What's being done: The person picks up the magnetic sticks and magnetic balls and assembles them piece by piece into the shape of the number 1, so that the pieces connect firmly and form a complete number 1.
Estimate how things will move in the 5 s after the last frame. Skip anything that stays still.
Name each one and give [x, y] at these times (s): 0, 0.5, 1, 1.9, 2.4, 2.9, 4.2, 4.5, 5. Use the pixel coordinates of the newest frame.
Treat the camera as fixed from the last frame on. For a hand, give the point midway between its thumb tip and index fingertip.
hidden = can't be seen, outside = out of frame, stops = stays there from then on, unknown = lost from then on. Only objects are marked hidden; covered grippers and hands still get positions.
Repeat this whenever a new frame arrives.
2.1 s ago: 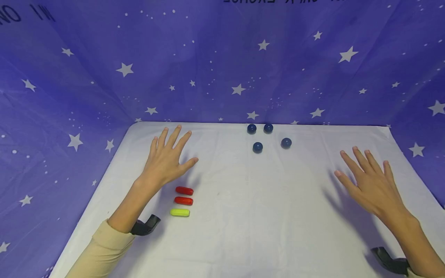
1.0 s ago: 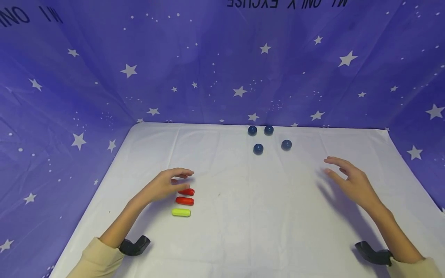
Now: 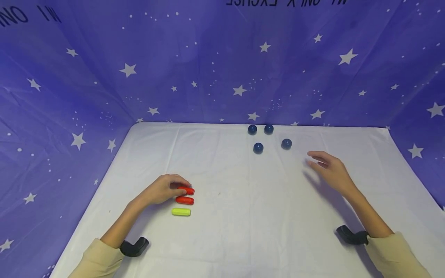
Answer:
red magnetic stick: [186, 191] [186, 191] [186, 190] [189, 186] [206, 174] [223, 173] [256, 170] [260, 168] [262, 167]
left hand: [186, 191] [186, 192] [186, 191] [188, 188] [205, 176] [223, 174] [256, 168] [260, 167] [262, 166]
right hand: [308, 158] [297, 151] [291, 143] [288, 142] stops

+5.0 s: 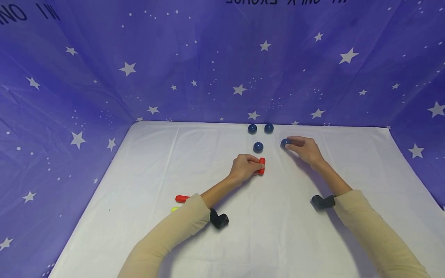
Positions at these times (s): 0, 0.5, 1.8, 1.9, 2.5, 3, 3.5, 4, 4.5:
red magnetic stick: [261, 166] [264, 166] [267, 166] [267, 166] [268, 166] [267, 166] [268, 166] [272, 164] [281, 158]
blue magnetic ball: [286, 144] [283, 147] [272, 153] [272, 153] [270, 154] [270, 154] [269, 154] [272, 152] [281, 147]
left hand: [262, 166] [264, 165] [268, 165] [268, 165] [268, 165] [268, 165] [268, 165] [263, 160] [255, 151]
right hand: [287, 142] [284, 145] [273, 151] [273, 152] [271, 152] [270, 154] [270, 154] [273, 151] [282, 146]

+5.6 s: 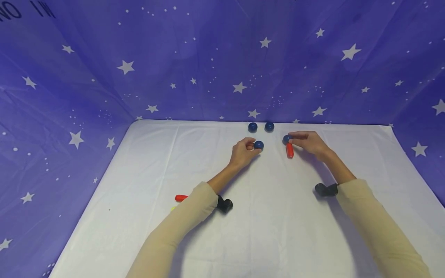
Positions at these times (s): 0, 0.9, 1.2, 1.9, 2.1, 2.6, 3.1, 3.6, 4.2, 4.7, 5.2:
blue magnetic ball: [259, 145] [260, 146] [260, 147] [267, 151] [270, 152] [278, 156] [284, 159] [288, 161] [291, 161] stops
left hand: [258, 145] [258, 146] [259, 147] [266, 151] [269, 152] [277, 156] [283, 159] [288, 160] stops

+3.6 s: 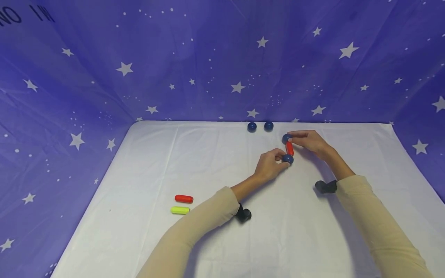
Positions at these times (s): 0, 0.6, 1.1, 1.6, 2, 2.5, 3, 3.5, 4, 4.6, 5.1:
left hand: [287, 159] [290, 160] [290, 160] [290, 159] [290, 159] [290, 159] [290, 159] [290, 158] [290, 158] [289, 157] [279, 151]
right hand: [289, 137] [289, 137] [289, 137] [288, 137] [289, 136] [289, 136] [291, 134] [294, 148] [294, 156] stops

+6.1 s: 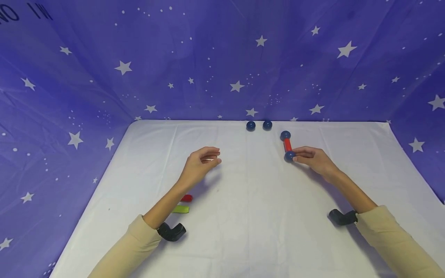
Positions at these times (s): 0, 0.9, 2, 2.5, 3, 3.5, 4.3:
red magnetic stick: [186, 198] [186, 198] [186, 198] [183, 198] [184, 197] [195, 192] [226, 179]
left hand: [219, 156] [185, 188] [186, 199] [185, 200] [186, 199] [195, 195] [226, 181]

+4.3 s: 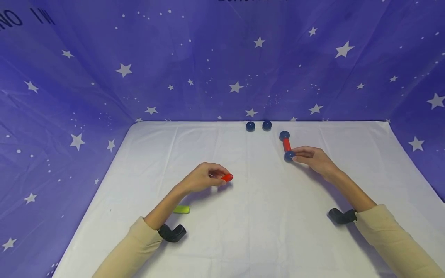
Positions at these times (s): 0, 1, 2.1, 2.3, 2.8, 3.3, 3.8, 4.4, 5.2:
red magnetic stick: [225, 179] [258, 174] [286, 171] [288, 172] [290, 170] stops
left hand: [226, 181] [259, 174] [287, 171] [289, 171] [291, 170] stops

